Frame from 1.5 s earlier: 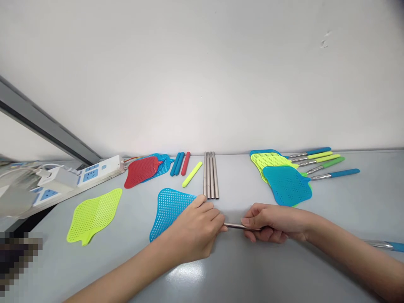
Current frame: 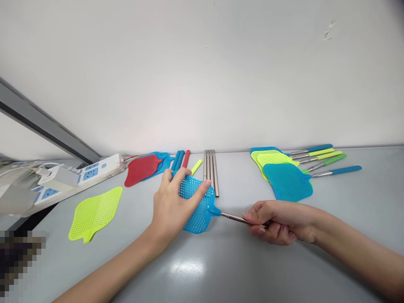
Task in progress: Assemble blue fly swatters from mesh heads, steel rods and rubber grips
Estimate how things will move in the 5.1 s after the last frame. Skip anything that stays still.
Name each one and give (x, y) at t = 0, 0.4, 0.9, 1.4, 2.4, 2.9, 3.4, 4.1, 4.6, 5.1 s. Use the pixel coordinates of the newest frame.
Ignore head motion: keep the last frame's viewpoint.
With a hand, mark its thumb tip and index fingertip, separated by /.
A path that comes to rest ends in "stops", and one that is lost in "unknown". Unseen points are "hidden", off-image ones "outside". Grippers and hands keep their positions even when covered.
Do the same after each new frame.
blue fly swatter with steel rod and blue grip: (235, 218) (236, 221) (233, 219) (229, 214) (228, 204) (225, 192) (228, 200) (230, 209) (233, 214) (233, 217)
left hand: (207, 181)/(192, 178) (207, 183)/(194, 180) (201, 182)/(195, 181) (200, 183)/(200, 168) (207, 197)/(207, 200) (195, 185)/(193, 188) (202, 193)/(198, 199) (195, 203)/(202, 210) (205, 210)/(207, 219) (206, 218)/(209, 225)
right hand: (242, 219)/(262, 230) (244, 222)/(263, 234) (240, 218)/(253, 238) (237, 212)/(245, 240) (242, 211)/(238, 224) (248, 197)/(245, 209) (247, 205)/(260, 218) (249, 214)/(261, 220) (249, 215)/(264, 225) (241, 214)/(257, 231)

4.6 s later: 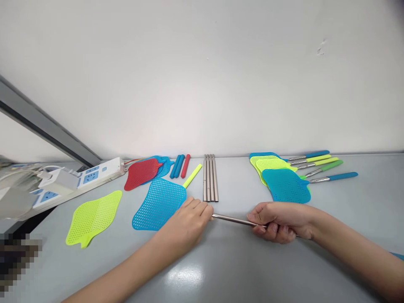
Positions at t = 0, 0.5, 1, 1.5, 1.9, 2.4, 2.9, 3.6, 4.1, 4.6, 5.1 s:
blue fly swatter with steel rod and blue grip: (232, 220) (232, 222) (230, 209) (230, 223) (232, 240) (237, 249) (236, 256) (233, 249) (233, 234) (226, 218) (226, 214)
left hand: (204, 215)/(206, 224) (205, 223)/(208, 230) (213, 212)/(198, 216) (216, 224)/(205, 244) (229, 242)/(218, 265) (231, 248)/(220, 271) (227, 263)/(225, 273) (228, 252)/(227, 262) (226, 231)/(216, 249) (224, 246)/(222, 255) (236, 274)/(222, 285)
right hand: (248, 220)/(264, 230) (241, 220)/(256, 237) (251, 221)/(261, 225) (246, 226)/(253, 235) (249, 240)/(253, 249) (244, 246)/(252, 261) (238, 255)/(256, 273) (234, 246)/(250, 269) (237, 231)/(246, 253) (241, 218)/(246, 238) (243, 214)/(246, 233)

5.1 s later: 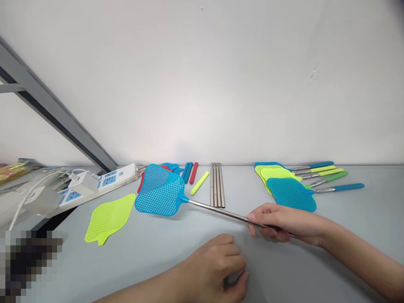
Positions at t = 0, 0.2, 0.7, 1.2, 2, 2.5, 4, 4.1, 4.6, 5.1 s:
blue fly swatter with steel rod and blue grip: (234, 215) (233, 215) (234, 218) (239, 231) (224, 259) (238, 243) (252, 267) (251, 264) (244, 242) (237, 216)
left hand: (244, 275)/(231, 284) (235, 250)/(247, 254) (230, 242)/(241, 244) (230, 221)/(230, 241) (248, 254)/(245, 278) (232, 228)/(245, 259) (248, 272)/(240, 298) (247, 263)/(239, 297) (234, 232)/(234, 272) (251, 253)/(255, 262)
right hand: (250, 216)/(253, 235) (249, 215)/(255, 236) (249, 216)/(255, 238) (250, 227)/(263, 252) (250, 255)/(255, 283) (249, 246)/(250, 261) (260, 263)/(278, 279) (258, 261)/(277, 279) (254, 242)/(261, 257) (251, 220)/(256, 234)

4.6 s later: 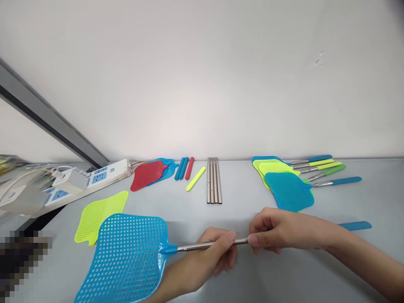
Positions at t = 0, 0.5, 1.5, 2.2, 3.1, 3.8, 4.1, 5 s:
blue fly swatter with steel rod and blue grip: (241, 241) (233, 214) (242, 242) (244, 255) (241, 241) (236, 229) (235, 222) (235, 206)
left hand: (230, 231)/(230, 272) (247, 254)/(252, 263) (230, 247)/(228, 254) (226, 269)/(233, 262) (236, 243)/(241, 239) (228, 230)/(219, 239) (224, 222)/(214, 231) (213, 204)/(203, 217)
right hand: (250, 242)/(258, 256) (248, 219)/(253, 232) (245, 237)/(261, 255) (241, 249)/(258, 270) (239, 235)/(244, 255) (242, 225)/(245, 245) (246, 220)/(244, 235) (257, 209)/(265, 215)

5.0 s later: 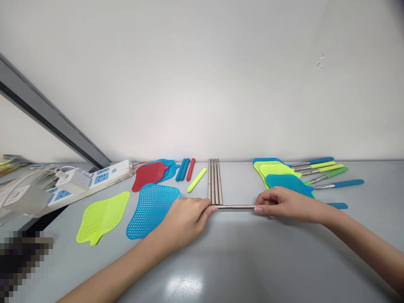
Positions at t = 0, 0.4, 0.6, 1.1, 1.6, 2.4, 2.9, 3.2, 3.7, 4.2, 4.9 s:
blue fly swatter with steel rod and blue grip: (236, 207) (235, 200) (235, 202) (239, 212) (243, 225) (245, 217) (247, 213) (248, 212) (248, 212) (246, 217) (242, 216)
left hand: (214, 206)/(204, 218) (208, 198)/(197, 212) (208, 202)/(198, 216) (205, 212)/(205, 221) (217, 226)/(216, 234) (222, 220)/(217, 228) (221, 218)/(216, 227) (222, 218)/(216, 227) (215, 218)/(214, 227) (215, 220)/(214, 229) (219, 219)/(215, 228)
right hand: (258, 211)/(266, 217) (260, 204)/(270, 210) (259, 204)/(273, 212) (257, 210)/(281, 222) (258, 216)/(274, 236) (270, 220)/(280, 227) (291, 210)/(298, 212) (296, 205)/(302, 212) (285, 204)/(298, 216) (272, 211)/(287, 225) (258, 218)/(267, 224)

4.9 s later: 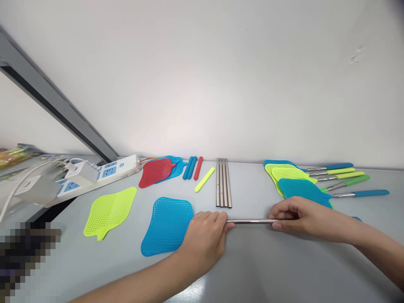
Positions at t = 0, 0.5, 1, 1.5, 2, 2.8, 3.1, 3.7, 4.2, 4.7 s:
blue fly swatter with steel rod and blue grip: (254, 221) (254, 233) (251, 238) (253, 232) (255, 227) (257, 223) (259, 223) (256, 216) (249, 227) (247, 248)
left hand: (229, 222)/(223, 231) (226, 229)/(225, 237) (228, 232)/(227, 240) (234, 230)/(227, 235) (234, 229)/(228, 233) (235, 221)/(219, 229) (232, 221)/(217, 228) (227, 214)/(212, 221) (235, 227)/(220, 229) (232, 225)/(226, 246)
right hand: (272, 225)/(281, 231) (272, 233)/(278, 250) (269, 241)/(274, 259) (266, 218)/(269, 245) (278, 228)/(285, 244) (294, 228)/(305, 243) (302, 225)/(316, 245) (294, 221)/(302, 239) (260, 229)/(266, 245) (254, 243)/(271, 266)

